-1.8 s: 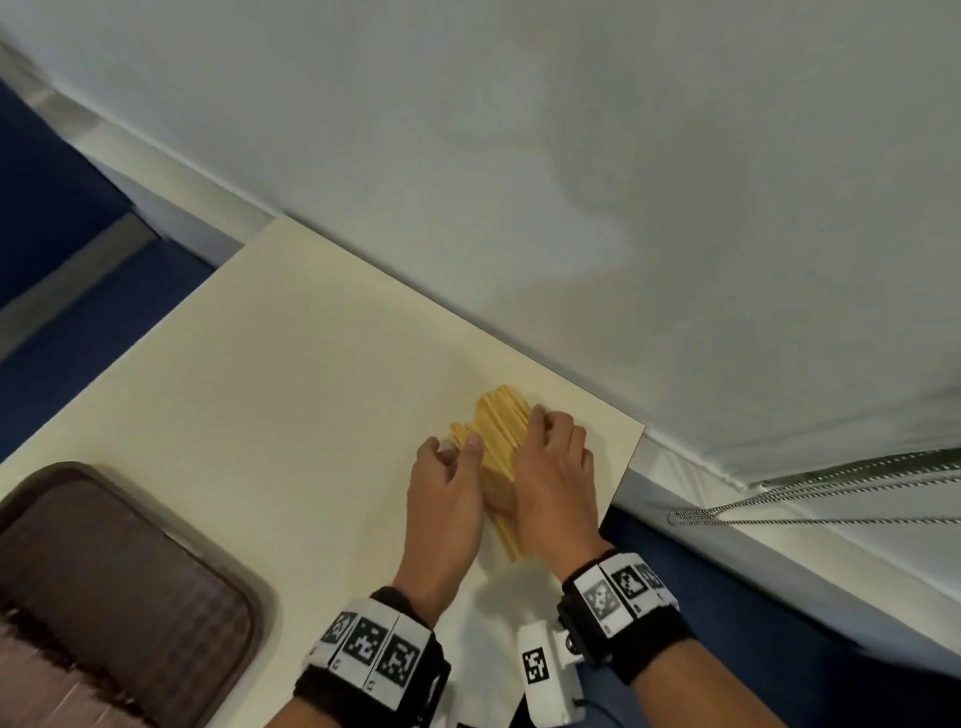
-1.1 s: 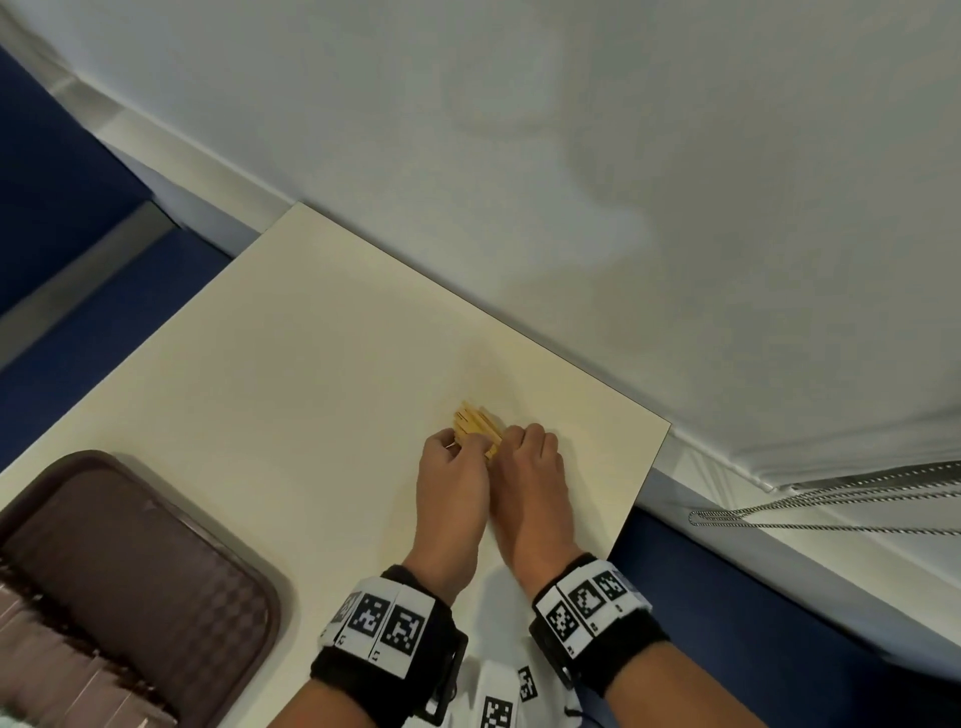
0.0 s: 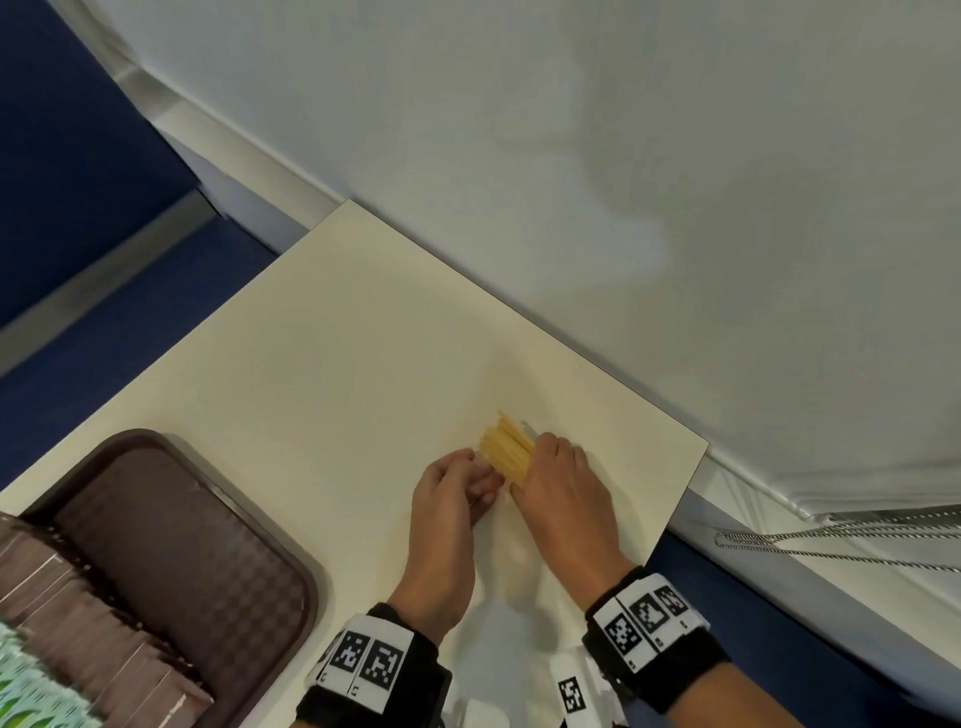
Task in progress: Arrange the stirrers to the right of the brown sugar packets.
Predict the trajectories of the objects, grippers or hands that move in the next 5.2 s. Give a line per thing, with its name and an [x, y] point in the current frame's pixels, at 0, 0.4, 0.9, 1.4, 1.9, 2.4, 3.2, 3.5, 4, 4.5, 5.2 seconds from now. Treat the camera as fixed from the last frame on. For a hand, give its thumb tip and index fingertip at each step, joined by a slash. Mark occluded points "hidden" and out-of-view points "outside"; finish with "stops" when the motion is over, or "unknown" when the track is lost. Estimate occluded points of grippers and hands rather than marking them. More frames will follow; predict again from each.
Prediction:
bundle of wooden stirrers: [514, 455] [415, 441] [217, 491] outside outside [35, 610] [89, 650] [49, 648] [78, 630] [163, 585] [169, 610]
left hand: [477, 466]/[480, 459] [453, 414]/[476, 419] [211, 434]/[268, 431] outside outside [72, 552]/[53, 630] [109, 573]/[97, 606] [64, 559]/[79, 592] [71, 539]/[138, 553] outside/[25, 579] [94, 613]/[101, 610]
right hand: [518, 499]/[540, 469] [426, 466]/[418, 449] [237, 547]/[217, 481] [177, 501]/[109, 559] [55, 588]/outside [121, 588]/[105, 629] [27, 541]/[23, 525] [13, 640]/[7, 627] [50, 633]/[36, 637] [155, 613]/[174, 618] [211, 626]/[223, 589]

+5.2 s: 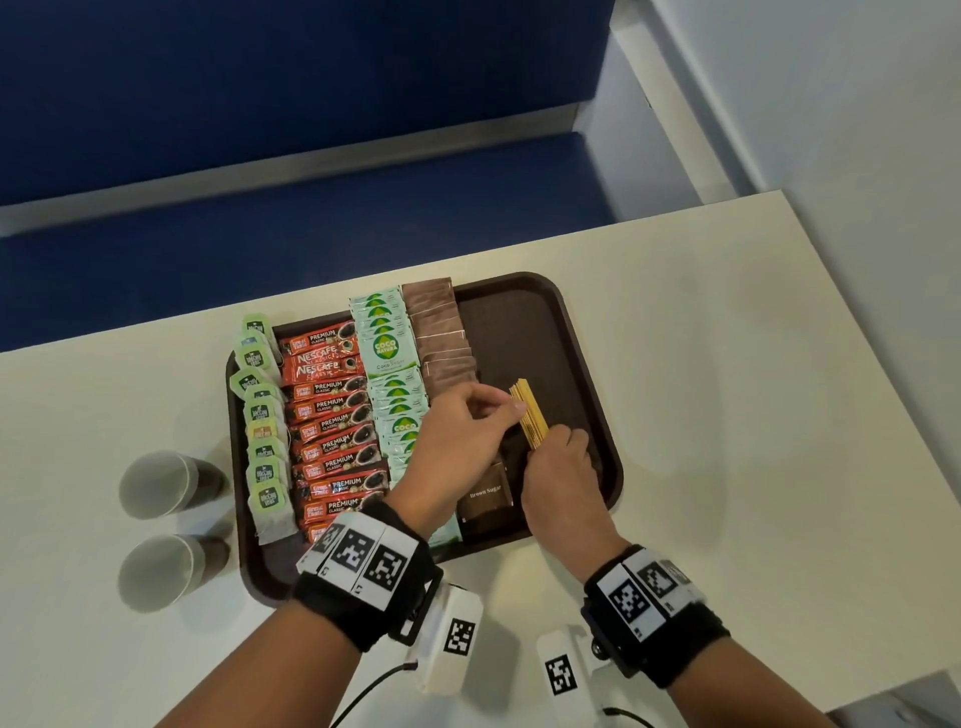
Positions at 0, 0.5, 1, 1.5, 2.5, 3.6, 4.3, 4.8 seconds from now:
bundle of wooden stirrers: [533, 425] [533, 433] [536, 445] [545, 450] stops
left hand: [521, 395]/[515, 395] [521, 404]/[519, 400] [514, 394]/[515, 387] [509, 385]/[509, 375] [531, 380]/[542, 338] [508, 395]/[509, 381] [524, 392]/[536, 369] [528, 390]/[541, 349]
right hand: [534, 454]/[547, 434] [533, 450]/[549, 438] [536, 450]/[563, 446] [588, 460]/[582, 463] [579, 485]/[583, 449] [584, 466]/[592, 477] [577, 485]/[595, 477] [580, 419]/[577, 412]

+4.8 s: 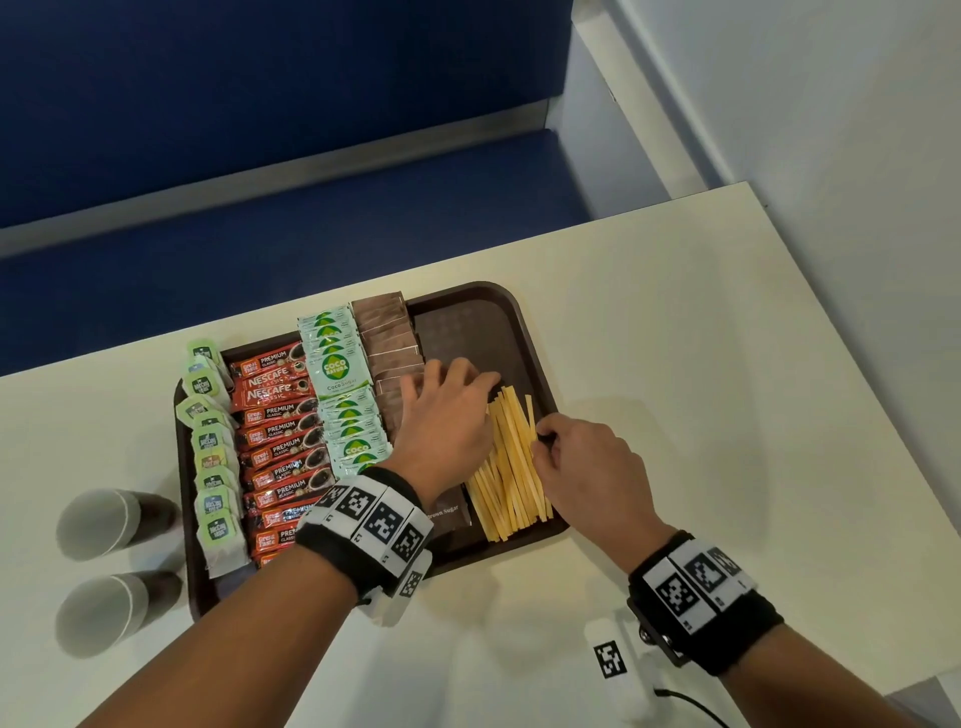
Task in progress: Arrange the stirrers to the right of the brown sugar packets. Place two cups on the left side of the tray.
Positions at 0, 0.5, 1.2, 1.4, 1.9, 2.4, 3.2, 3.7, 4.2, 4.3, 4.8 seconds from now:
left hand: [483, 406]/[497, 361] [488, 402]/[511, 369] [508, 540]/[494, 373] [516, 536]/[490, 376] [522, 523]/[487, 377] [460, 428]/[464, 384] [453, 435]/[462, 384] [228, 442]/[201, 401] [238, 516]/[198, 493] [243, 519]/[187, 500] [253, 526]/[203, 512]
right hand: [536, 434]/[537, 426] [541, 418]/[534, 394] [523, 403]/[502, 373] [526, 402]/[502, 373] [529, 409]/[505, 374] [523, 419]/[504, 384] [527, 411]/[503, 369] [500, 378]/[486, 360] [454, 421]/[439, 420] [462, 420]/[450, 420] [547, 400]/[549, 387]

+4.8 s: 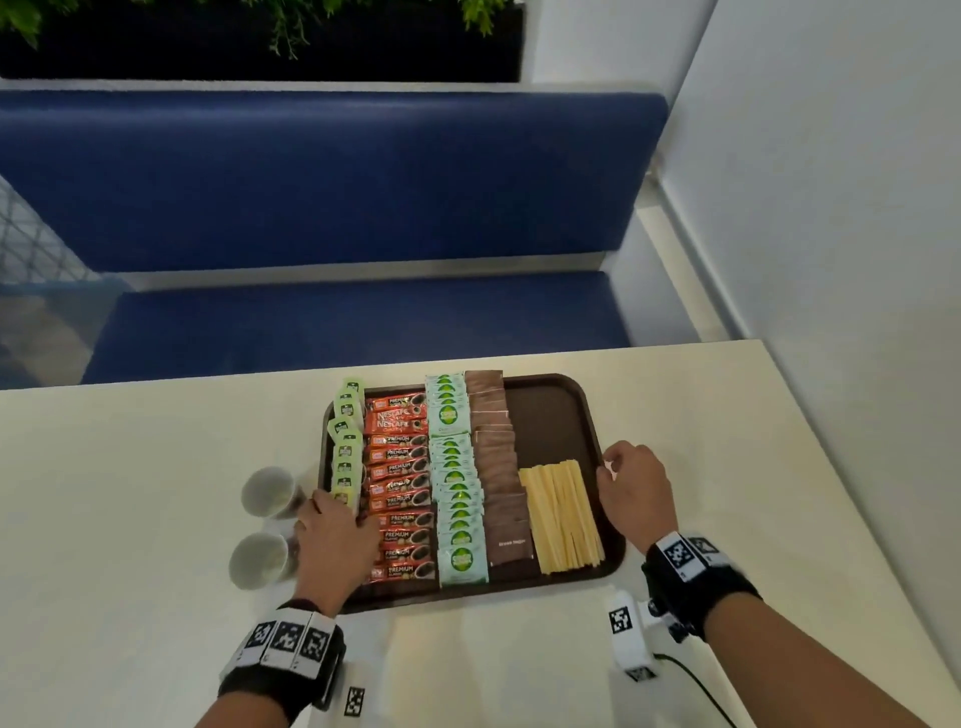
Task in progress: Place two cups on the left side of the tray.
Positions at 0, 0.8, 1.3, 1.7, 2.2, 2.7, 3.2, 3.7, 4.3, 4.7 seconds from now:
brown tray with packets: [468, 488] [547, 470] [650, 441] [670, 439] [674, 437] [673, 438] [671, 423] stops
paper cup: [273, 492] [273, 492] [273, 492] [273, 492] [273, 492] [273, 492] [273, 492] [273, 492] [273, 494] [317, 465]
paper cup: [263, 560] [263, 560] [263, 560] [263, 560] [263, 560] [263, 560] [263, 560] [263, 560] [265, 559] [311, 524]
left hand: [368, 524]/[330, 506] [463, 475]/[435, 452] [565, 440]/[549, 419] [588, 439]/[575, 419] [592, 447]/[582, 425] [594, 449]/[585, 426] [556, 429]/[557, 404] [392, 506]/[410, 484] [300, 570]/[233, 544] [340, 540]/[301, 500]
right hand: [605, 469]/[606, 460] [695, 467]/[689, 461] [792, 454]/[789, 432] [817, 454]/[813, 428] [815, 458]/[816, 427] [817, 460]/[815, 428] [745, 413]/[737, 400] [462, 483]/[452, 480] [289, 513]/[235, 469] [331, 487]/[291, 466]

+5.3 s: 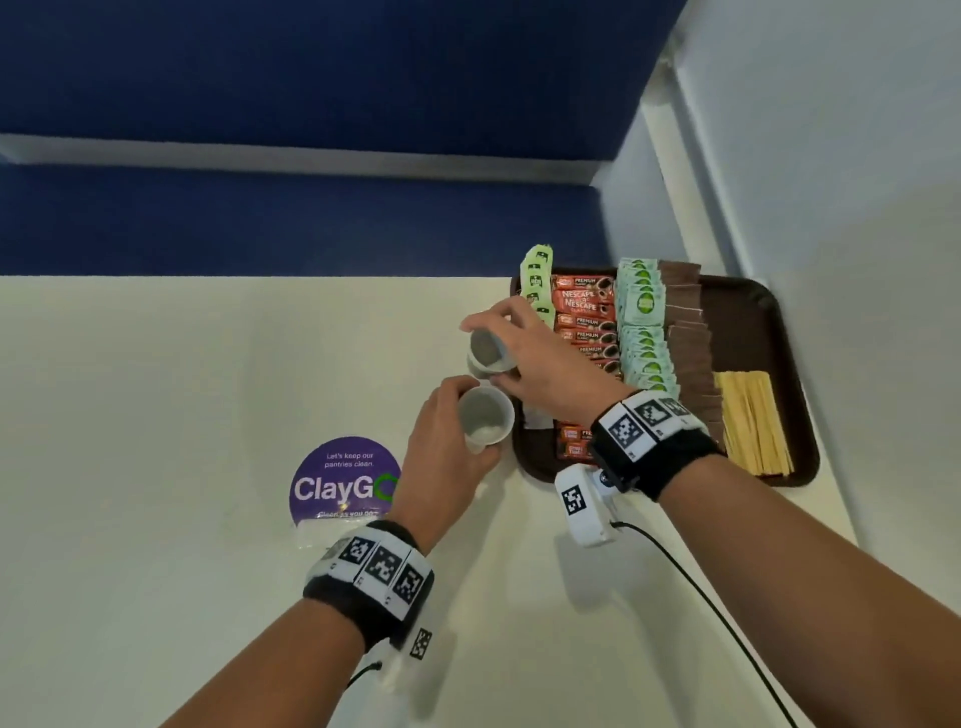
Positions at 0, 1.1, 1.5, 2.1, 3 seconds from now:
brown tray with packets: [658, 375] [655, 379] [660, 385] [684, 378] [684, 378]
paper cup: [485, 416] [488, 413] [488, 413] [488, 413] [498, 435]
left hand: [505, 439]/[480, 391] [521, 447]/[531, 455] [532, 464]/[542, 470] [514, 442]/[443, 393] [521, 460]/[492, 416]
right hand: [489, 377]/[464, 327] [789, 382]/[798, 357] [801, 421]/[809, 387] [536, 354]/[506, 286] [506, 387]/[459, 346]

